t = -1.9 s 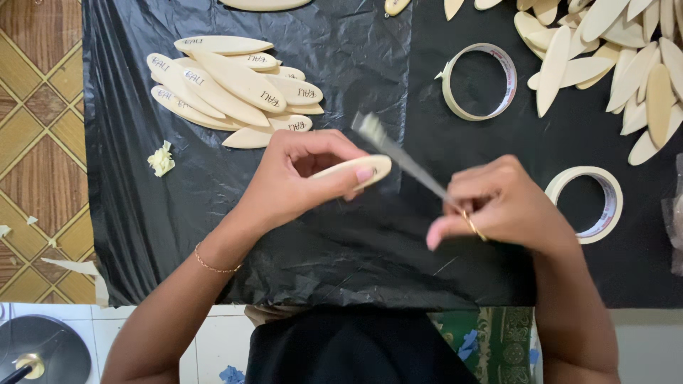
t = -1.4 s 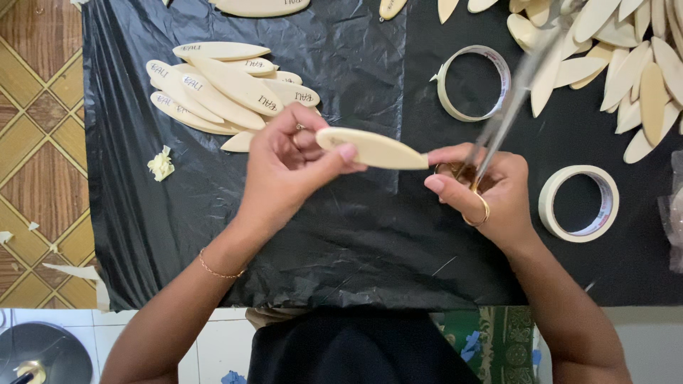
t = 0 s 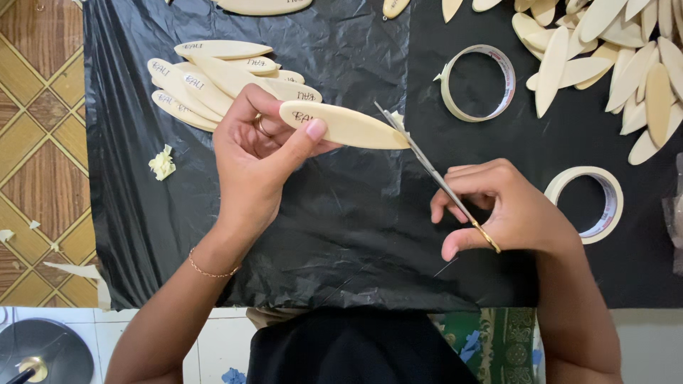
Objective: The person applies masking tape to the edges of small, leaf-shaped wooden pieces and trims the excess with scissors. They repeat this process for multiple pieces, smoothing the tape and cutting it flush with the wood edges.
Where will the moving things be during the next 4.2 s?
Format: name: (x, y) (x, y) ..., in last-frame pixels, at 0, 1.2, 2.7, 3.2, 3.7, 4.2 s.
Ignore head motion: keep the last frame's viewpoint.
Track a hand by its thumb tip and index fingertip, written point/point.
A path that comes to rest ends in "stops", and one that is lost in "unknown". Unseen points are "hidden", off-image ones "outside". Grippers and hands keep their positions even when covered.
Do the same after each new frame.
gold-handled steel scissors: (431, 171) (522, 101) (444, 120) (395, 136) (398, 146) (397, 151)
leaf-shaped wooden piece marked BALI: (345, 126) (393, 162) (198, 108) (200, 113) stops
small masking tape scrap: (397, 119) hidden hidden (361, 121) hidden hidden
left hand: (318, 125)/(287, 131) (373, 177)/(329, 175) (167, 98)/(151, 79) (249, 92)/(246, 87) (335, 160)/(337, 149) (339, 167)/(341, 157)
right hand: (440, 254)/(440, 227) (445, 159)/(438, 153) (399, 182)/(408, 185) (432, 167)/(448, 152) (434, 167)/(456, 140) (435, 167)/(459, 138)

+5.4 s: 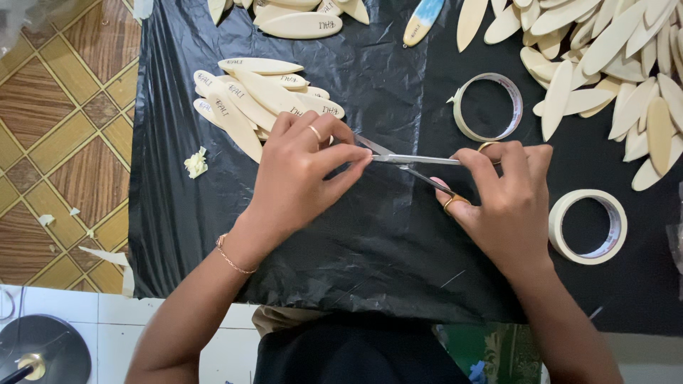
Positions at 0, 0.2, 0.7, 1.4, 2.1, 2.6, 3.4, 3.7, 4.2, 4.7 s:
gold-handled steel scissors: (407, 161) (405, 163) (407, 161) (399, 165) (399, 164) (444, 152) (527, 127) (513, 128) (501, 129) (492, 130)
thin masking tape roll: (488, 108) (488, 108) (488, 108) (488, 108) (488, 108) (488, 108) (459, 130) (456, 135) (451, 143) (451, 151)
left hand: (370, 151)/(362, 158) (364, 147)/(350, 157) (242, 87)/(226, 101) (171, 168)/(167, 181) (187, 199)/(189, 203) (227, 178)/(222, 197) (435, 124)/(437, 111) (429, 135)/(433, 124) (434, 132)/(435, 131) (433, 138)/(428, 140)
right hand: (439, 177)/(460, 155) (435, 174)/(457, 158) (441, 181)/(457, 156) (428, 192)/(442, 164) (428, 191)/(439, 164) (451, 176)/(463, 170) (476, 161)/(497, 168) (473, 167)/(491, 172) (471, 173)/(486, 177) (468, 179)/(483, 179)

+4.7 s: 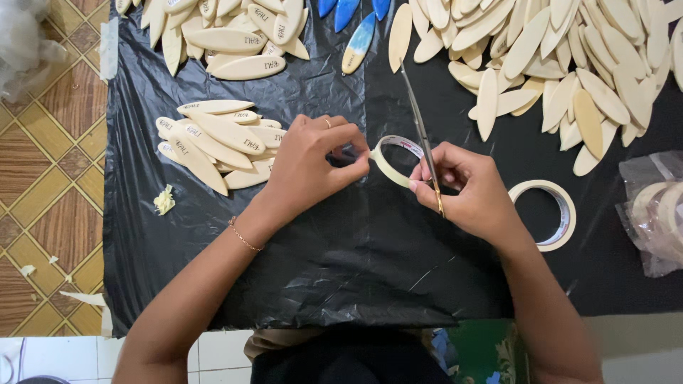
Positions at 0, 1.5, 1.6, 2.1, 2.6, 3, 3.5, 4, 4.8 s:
gold-handled steel scissors: (424, 139) (481, 159) (466, 168) (458, 174) (469, 188) (606, 239) (594, 242) (538, 167) (603, 196)
thin masking tape roll: (402, 162) (405, 177) (405, 174) (395, 181) (412, 183) (429, 210) (449, 190) (516, 128) (513, 156)
left hand: (369, 152)/(365, 155) (363, 171)/(362, 176) (362, 171)/(360, 179) (352, 173)/(348, 178) (332, 190)/(326, 194) (312, 184)/(307, 190) (270, 156)/(263, 164) (320, 289)/(317, 292) (239, 239)/(242, 248)
right hand: (411, 186)/(424, 183) (411, 195)/(433, 193) (411, 191)/(429, 194) (407, 219)/(421, 211) (425, 226)/(441, 224) (464, 265)/(489, 269) (481, 235)/(479, 221) (493, 169)/(529, 172) (515, 190)/(551, 207)

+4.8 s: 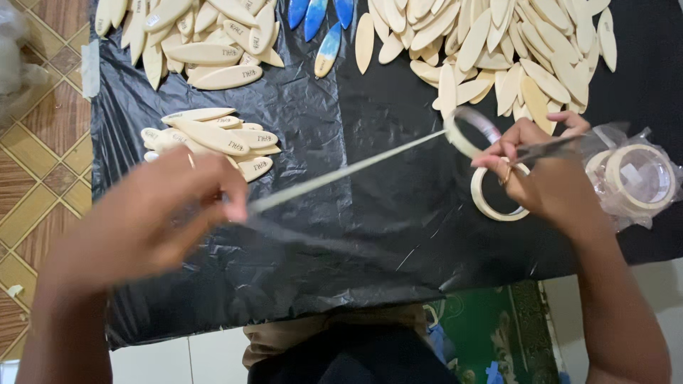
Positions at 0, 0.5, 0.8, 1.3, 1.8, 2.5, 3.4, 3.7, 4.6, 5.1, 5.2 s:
gold-handled steel scissors: (544, 149) (592, 158) (592, 172) (565, 148) (479, 217) (400, 233) (393, 232) stops
thin masking tape roll: (474, 134) (504, 184) (474, 164) (551, 146) (549, 157) stops
plain leaf-shaped wooden piece: hidden hidden hidden hidden hidden hidden hidden (444, 45) (379, 94) (386, 95) (371, 95)
plain leaf-shaped wooden piece: hidden hidden hidden hidden hidden hidden hidden (432, 20) (367, 74) (372, 76) (370, 80)
darker tan leaf-shaped wooden piece: (537, 103) (537, 103) (537, 103) (538, 112) stops
left hand: (234, 211)/(238, 218) (148, 133)/(145, 141) (165, 153)/(167, 158) (289, 183)/(278, 194) (290, 162)/(284, 176) (282, 154)/(286, 180) (279, 165)/(281, 194) (276, 161)/(286, 185) (281, 162)/(300, 174) stops
right hand: (477, 161)/(509, 171) (487, 186)/(527, 174) (497, 193)/(541, 186) (532, 168)/(566, 168) (484, 255)/(501, 240) (446, 246)/(450, 230) (462, 45)/(471, 46) (460, 52)/(463, 47) (393, 103)/(397, 80) (397, 103)/(391, 85) (391, 100)/(391, 99)

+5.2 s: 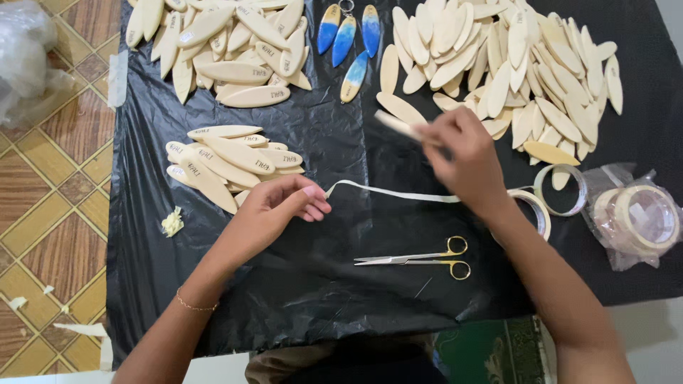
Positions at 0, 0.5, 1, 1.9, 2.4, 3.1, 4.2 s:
plain leaf-shaped wooden piece: (402, 127) (328, 236) (329, 234) (324, 186) (337, 202) stops
left hand: (315, 189)/(327, 196) (318, 208)/(332, 193) (322, 233)/(331, 202) (320, 185)/(309, 157) (327, 199)/(333, 173) (326, 200)/(334, 175) (320, 190)/(332, 179)
right hand: (421, 133)/(422, 132) (355, 235)/(353, 229) (345, 203)/(341, 165) (340, 193)/(337, 191) (332, 195)/(331, 192) stops

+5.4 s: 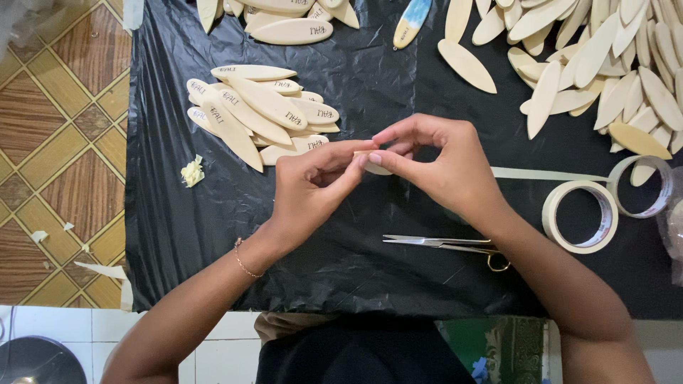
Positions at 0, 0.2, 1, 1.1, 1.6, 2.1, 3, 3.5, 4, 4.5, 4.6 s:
thin masking tape roll: (640, 187) (640, 187) (640, 187) (640, 187) (632, 173) (627, 162) (625, 163) (625, 163) (621, 157) stops
plain leaf-shaped wooden piece: (374, 162) (377, 162) (376, 157) (375, 157) (368, 153) (368, 146) (361, 161) (364, 165) (365, 158) stops
left hand: (364, 160)/(372, 139) (366, 158)/(374, 137) (363, 153)/(369, 133) (363, 154)/(369, 133) (366, 150)/(359, 129) (360, 147)/(350, 133) (366, 158)/(374, 144) (372, 160)/(381, 150) (366, 156)/(370, 145) stops
right hand: (375, 160)/(373, 139) (383, 162)/(378, 141) (381, 157)/(378, 145) (380, 157)/(379, 145) (389, 156)/(383, 149) (390, 153)/(383, 136) (380, 159)/(376, 152) (391, 159)/(382, 145) (400, 152)/(389, 139) stops

